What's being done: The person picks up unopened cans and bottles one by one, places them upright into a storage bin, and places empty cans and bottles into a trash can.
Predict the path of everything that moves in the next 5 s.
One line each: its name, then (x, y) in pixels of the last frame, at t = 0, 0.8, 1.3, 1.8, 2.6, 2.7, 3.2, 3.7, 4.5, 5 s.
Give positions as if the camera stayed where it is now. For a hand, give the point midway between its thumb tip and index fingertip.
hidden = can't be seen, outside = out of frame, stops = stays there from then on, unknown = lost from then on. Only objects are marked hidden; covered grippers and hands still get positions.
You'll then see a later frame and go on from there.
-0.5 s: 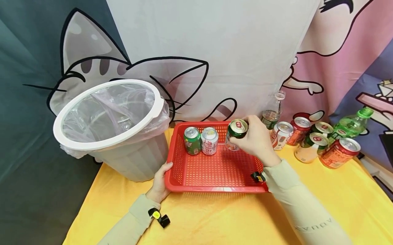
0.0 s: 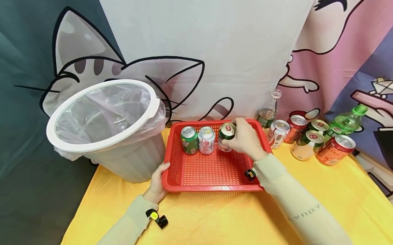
right hand: (227, 134) (224, 137) (223, 137) (223, 138) (227, 136) (229, 136) (247, 134) (280, 134) (352, 144) (354, 147)

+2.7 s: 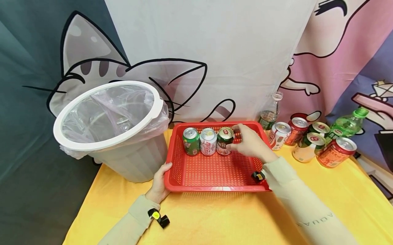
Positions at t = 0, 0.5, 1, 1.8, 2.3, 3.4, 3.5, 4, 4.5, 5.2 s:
red can with silver top: (337, 152) (337, 152) (337, 152) (337, 152) (337, 152) (337, 152) (337, 153) (338, 156) (340, 158) (325, 153)
right hand: (230, 137) (248, 136) (281, 135) (353, 146) (355, 149) (348, 149) (348, 150) (347, 154) (349, 156) (331, 149)

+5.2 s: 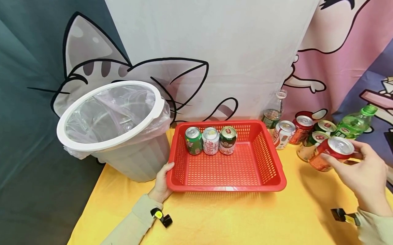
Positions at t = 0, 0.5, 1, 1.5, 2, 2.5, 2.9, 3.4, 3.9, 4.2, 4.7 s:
red can with silver top: (331, 153) (302, 136) (270, 128) (254, 132) (249, 134) (245, 138) stops
right hand: (338, 148) (306, 131) (271, 121) (255, 127) (250, 129) (246, 133) (246, 134) (246, 134) (247, 135) (251, 133) (260, 132)

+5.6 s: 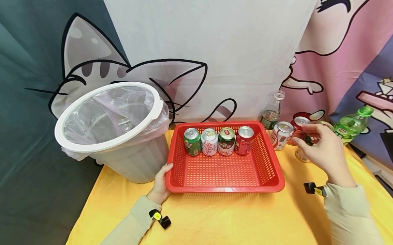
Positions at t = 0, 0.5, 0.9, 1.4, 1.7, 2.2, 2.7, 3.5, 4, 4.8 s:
dark green and peach can with gold top: (306, 148) (306, 148) (306, 148) (313, 146) (314, 146) (315, 146) (314, 148) (313, 150) (312, 148) (302, 139)
right hand: (298, 133) (318, 135) (322, 141) (320, 141) (319, 142) (320, 142) (320, 144) (320, 147) (319, 145) (306, 135)

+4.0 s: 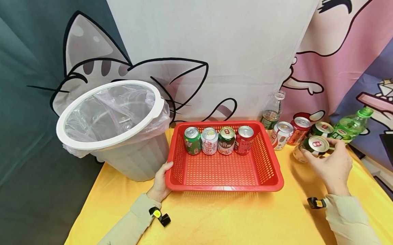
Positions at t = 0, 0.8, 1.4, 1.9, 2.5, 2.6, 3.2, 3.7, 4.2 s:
dark green and peach can with gold top: (311, 148) (300, 140) (251, 131) (211, 143) (193, 155) stops
right hand: (319, 145) (306, 135) (253, 127) (210, 140) (189, 153) stops

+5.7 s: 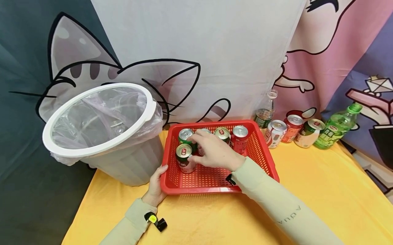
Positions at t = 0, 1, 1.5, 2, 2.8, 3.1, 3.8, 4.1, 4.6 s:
white can with red-orange print: (275, 134) (275, 134) (275, 134) (275, 134) (277, 131) (277, 131) (278, 136) (279, 138) (283, 139)
right hand: (187, 150) (234, 131) (267, 130) (284, 129) (279, 129) (278, 128) (279, 134) (280, 136) (284, 137)

